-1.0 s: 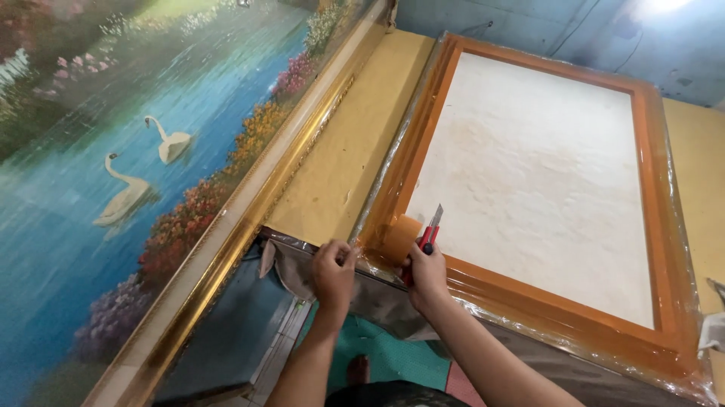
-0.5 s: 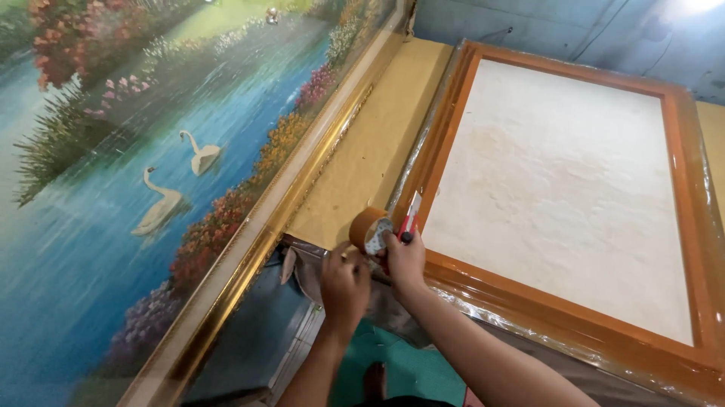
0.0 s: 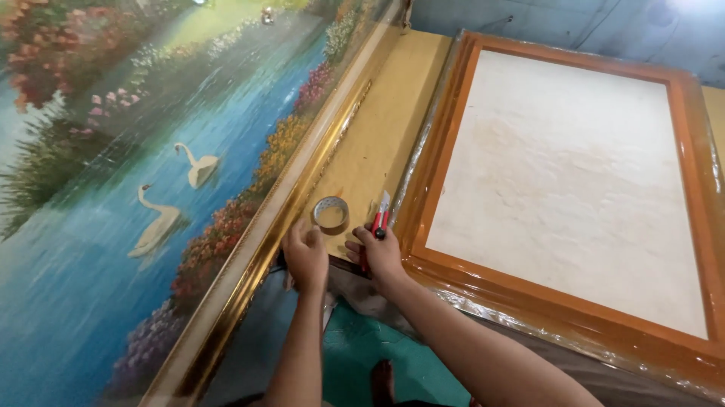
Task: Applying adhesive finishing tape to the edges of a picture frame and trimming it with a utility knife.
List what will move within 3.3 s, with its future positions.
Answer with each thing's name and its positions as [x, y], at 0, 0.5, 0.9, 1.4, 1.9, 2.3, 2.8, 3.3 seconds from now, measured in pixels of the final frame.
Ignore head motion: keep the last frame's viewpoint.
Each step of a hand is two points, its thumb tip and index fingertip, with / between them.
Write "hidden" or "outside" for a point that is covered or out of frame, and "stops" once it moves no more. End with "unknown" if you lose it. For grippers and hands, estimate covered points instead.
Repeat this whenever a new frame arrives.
red utility knife: [379, 224] [605, 279] outside outside outside outside outside outside
left hand: [318, 227]/[309, 219] [454, 240]/[425, 213] [460, 236]/[436, 203] [454, 239]/[438, 210] [453, 238]/[438, 210] [456, 239]/[441, 210] [456, 239]/[440, 209] [453, 245]/[432, 220]
right hand: [358, 226]/[365, 226] [571, 276]/[576, 275] outside [709, 334]/[723, 345] [712, 334]/[724, 345] [710, 333]/[724, 345] [708, 335]/[722, 344] outside

